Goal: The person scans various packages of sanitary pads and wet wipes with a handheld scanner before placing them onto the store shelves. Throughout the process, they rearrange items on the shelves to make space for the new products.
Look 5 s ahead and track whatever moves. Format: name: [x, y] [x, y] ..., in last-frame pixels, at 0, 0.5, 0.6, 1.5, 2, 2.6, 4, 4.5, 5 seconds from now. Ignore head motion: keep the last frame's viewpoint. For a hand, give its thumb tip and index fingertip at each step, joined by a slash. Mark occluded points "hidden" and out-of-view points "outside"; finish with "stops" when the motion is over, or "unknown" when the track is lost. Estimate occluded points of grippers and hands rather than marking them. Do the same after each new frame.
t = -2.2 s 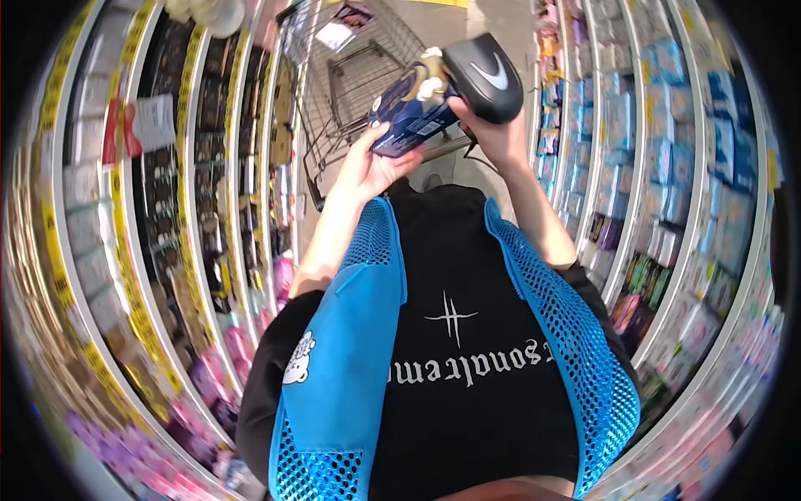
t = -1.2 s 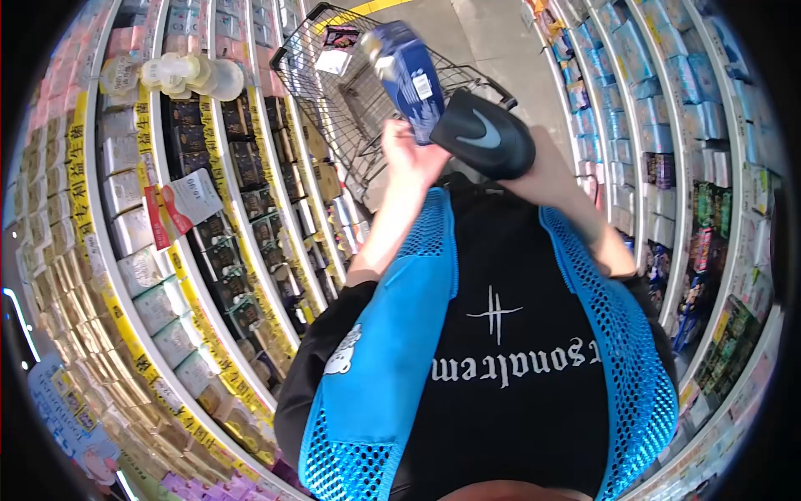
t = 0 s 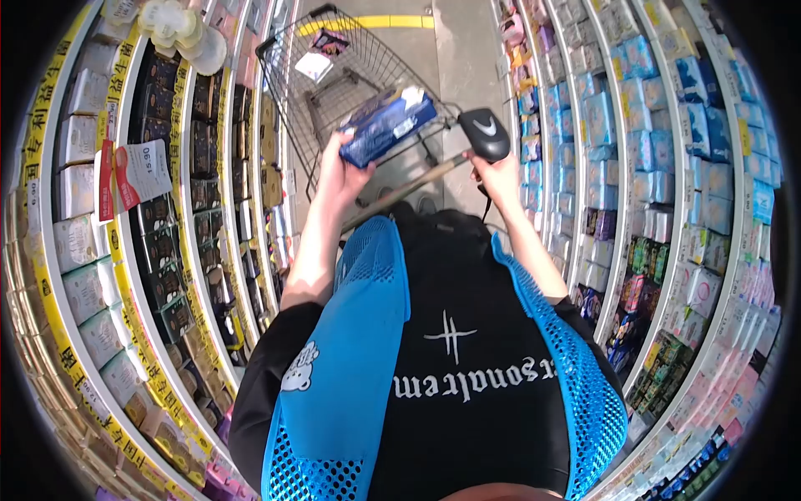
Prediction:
black handheld barcode scanner: [486, 134] [470, 135] [470, 133] [479, 75] [481, 31] outside outside outside outside
navy blue sanitary pad pack: [388, 124] [339, 173] [343, 177] [357, 91] [369, 27] outside outside outside hidden
wire shopping cart: [350, 94] [345, 87] [345, 83] [369, 19] outside outside outside outside outside
left hand: [348, 133]/[361, 129] [341, 200]/[314, 181] [344, 204]/[318, 186] [350, 116]/[329, 95] [357, 46]/[342, 26] outside outside unknown
right hand: [471, 157]/[469, 152] [468, 153]/[476, 140] [469, 150]/[479, 137] [479, 90]/[489, 83] [481, 43]/[491, 37] [489, 6]/outside outside outside outside

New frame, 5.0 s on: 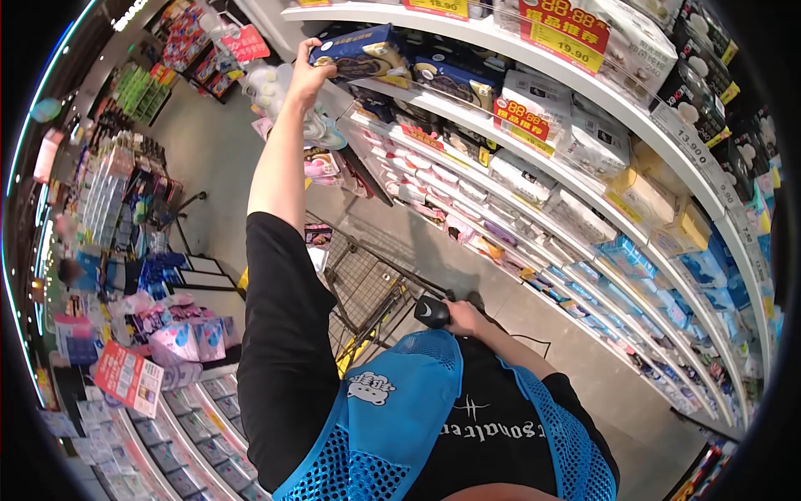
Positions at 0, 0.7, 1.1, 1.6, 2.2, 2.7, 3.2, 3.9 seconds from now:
black handheld barcode scanner: [432, 312] [430, 308] [430, 313] [437, 320] [460, 333] [495, 380] [500, 410] [511, 442]
navy blue sanitary pad pack: [359, 55] [377, 47] [378, 39] [378, 39] hidden hidden hidden hidden
pink and black sanitary pad pack: [318, 234] [318, 234] [318, 234] [318, 234] [318, 234] [318, 234] [318, 234] [336, 382]
wire shopping cart: [365, 288] [372, 282] [368, 297] [341, 311] [361, 363] [393, 433] [378, 459] [392, 422]
left hand: [335, 70]/[322, 45] [386, 42]/[354, 31] [379, 84]/[359, 73] [388, 346]/[387, 347] [391, 382]/[388, 393] [432, 431]/[428, 433] [443, 468]/[440, 468] [348, 390]/[328, 388]
right hand: [443, 326]/[441, 304] [442, 324]/[440, 301] [440, 330]/[439, 309] [441, 341]/[444, 320] [465, 350]/[465, 337] [498, 393]/[498, 388] [502, 421]/[502, 417] [508, 452]/[508, 441]

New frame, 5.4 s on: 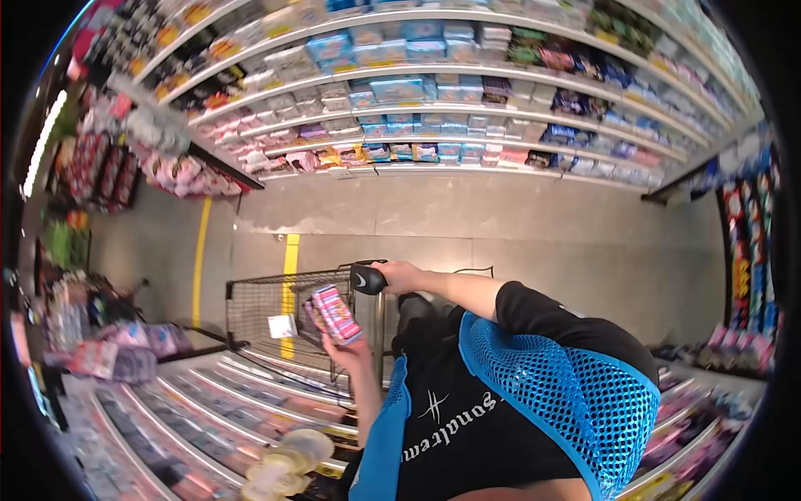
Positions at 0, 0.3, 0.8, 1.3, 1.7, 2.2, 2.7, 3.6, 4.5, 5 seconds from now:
black handheld barcode scanner: [367, 279] [382, 267] [410, 245] [479, 172] [520, 127] [556, 89] [617, 68] [628, 63] [625, 71] [629, 72]
pink and black sanitary pad pack: [330, 316] [400, 281] [462, 202] [490, 142] [520, 121] [563, 102] [601, 69] [605, 72] stops
wire shopping cart: [298, 319] [338, 305] [400, 200] [451, 128] [525, 100] [557, 114] stops
left hand: [323, 336]/[326, 321] [384, 301]/[390, 282] [460, 224]/[457, 207] [498, 164]/[494, 150] [533, 135]/[518, 126] [570, 109]/[552, 96] [588, 74]/[600, 57] [601, 76]/[576, 61] [603, 75]/[594, 50] [608, 81]/[602, 62]
right hand: [382, 291]/[371, 273] [390, 291]/[378, 277] [491, 254]/[483, 239] [526, 194]/[518, 183] [540, 169]/[527, 160] [560, 99]/[560, 104] [617, 72]/[611, 73] [624, 67]/[619, 67] [619, 74]/[616, 74] [624, 74]/[620, 71]

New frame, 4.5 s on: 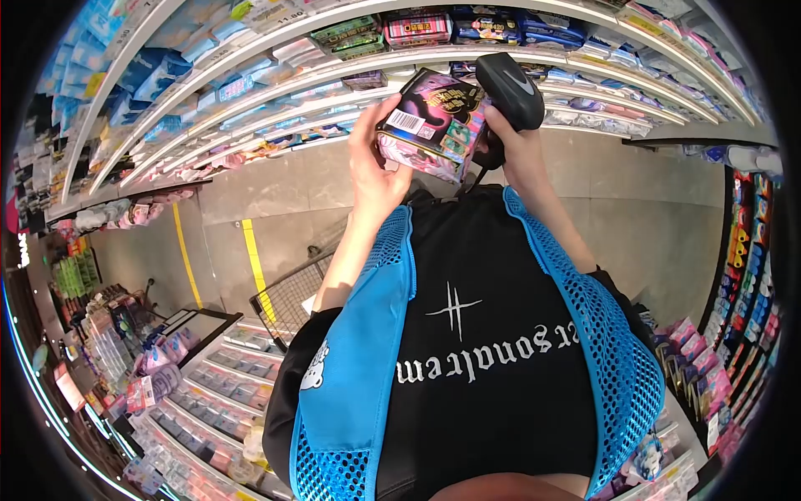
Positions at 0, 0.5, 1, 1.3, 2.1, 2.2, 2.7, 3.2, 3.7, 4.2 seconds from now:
black handheld barcode scanner: [509, 91] [524, 90] [523, 93] [516, 98] [517, 100] [517, 100] [537, 114] [543, 113] [472, 158] [518, 106]
pink and black sanitary pad pack: [433, 123] [449, 120] [448, 124] [446, 131] [451, 134] [452, 135] [474, 142] [481, 149] [411, 109] [429, 124]
left hand: [417, 147]/[382, 106] [422, 167]/[414, 117] [420, 170]/[413, 121] [417, 175]/[414, 127] [422, 178]/[422, 129] [425, 177]/[425, 130] [452, 179]/[453, 132] [456, 149]/[448, 118] [409, 122]/[390, 118] [404, 130]/[430, 126]
right hand: [484, 112]/[486, 99] [497, 110]/[502, 86] [496, 114]/[501, 88] [491, 121]/[495, 96] [494, 123]/[497, 98] [495, 122]/[497, 100] [517, 127]/[516, 116] [518, 133]/[522, 118] [473, 191]/[471, 163] [488, 136]/[497, 119]

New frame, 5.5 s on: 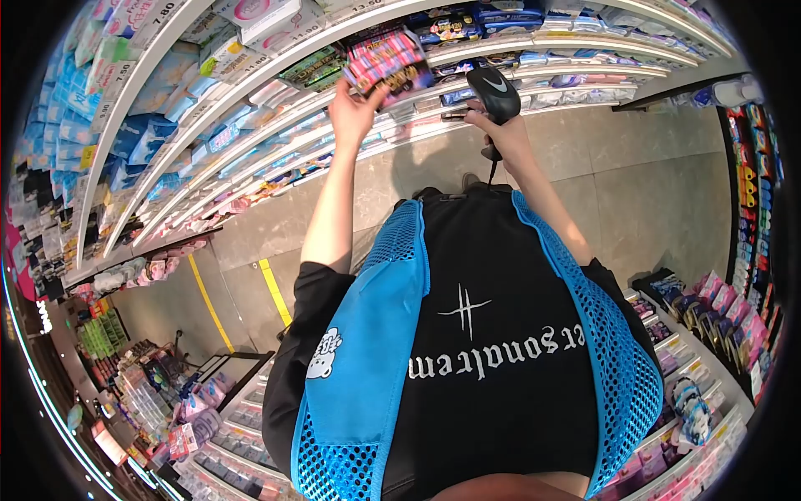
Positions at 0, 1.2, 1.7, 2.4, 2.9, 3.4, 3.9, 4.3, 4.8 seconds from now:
black handheld barcode scanner: [494, 95] [485, 98] [488, 97] [485, 99] [482, 102] [474, 102] [444, 118] [392, 138] [368, 142]
pink and black sanitary pad pack: [387, 65] [383, 40] stops
wire shopping cart: [307, 326] [307, 326] [307, 326] [307, 326] [307, 326] [307, 326] [307, 326] [273, 347] [274, 346]
left hand: [386, 89]/[363, 83] [373, 39]/[352, 53] [406, 31]/[410, 35] [424, 48]/[415, 25] [388, 57]/[387, 53] [329, 133]/[334, 135] [356, 245]/[336, 241] [356, 259]/[354, 268] [336, 262]/[341, 269]
right hand: [469, 119]/[474, 107] [464, 121]/[467, 117] [468, 119]/[469, 116] [467, 121]/[465, 120] [464, 123]/[464, 122] [459, 126]/[459, 121] [431, 141]/[434, 137] [388, 161]/[390, 155] [365, 166]/[367, 166]

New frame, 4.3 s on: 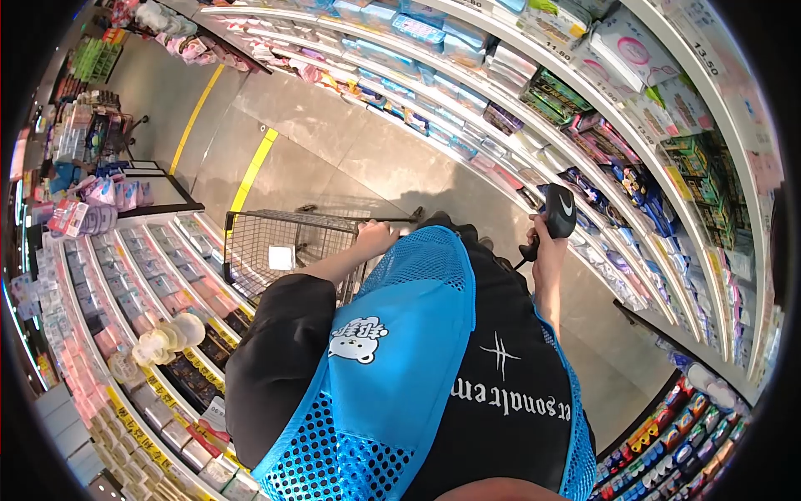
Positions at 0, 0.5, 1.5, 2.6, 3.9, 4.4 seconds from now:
black handheld barcode scanner: [557, 210] [542, 192] [530, 181] [511, 189] [509, 180] [533, 184]
wire shopping cart: [290, 253] [287, 252] [293, 208] [315, 167] stops
left hand: [399, 232]/[384, 234] [382, 218]/[376, 225] [368, 139]/[356, 134] [431, 9]/outside [425, 24]/[431, 0] [462, 34]/[460, 47]
right hand: [538, 219]/[540, 216] [521, 202]/[519, 202] [511, 190]/[508, 192] [485, 192]/[485, 191] [484, 183]/[485, 184] [509, 190]/[507, 191]

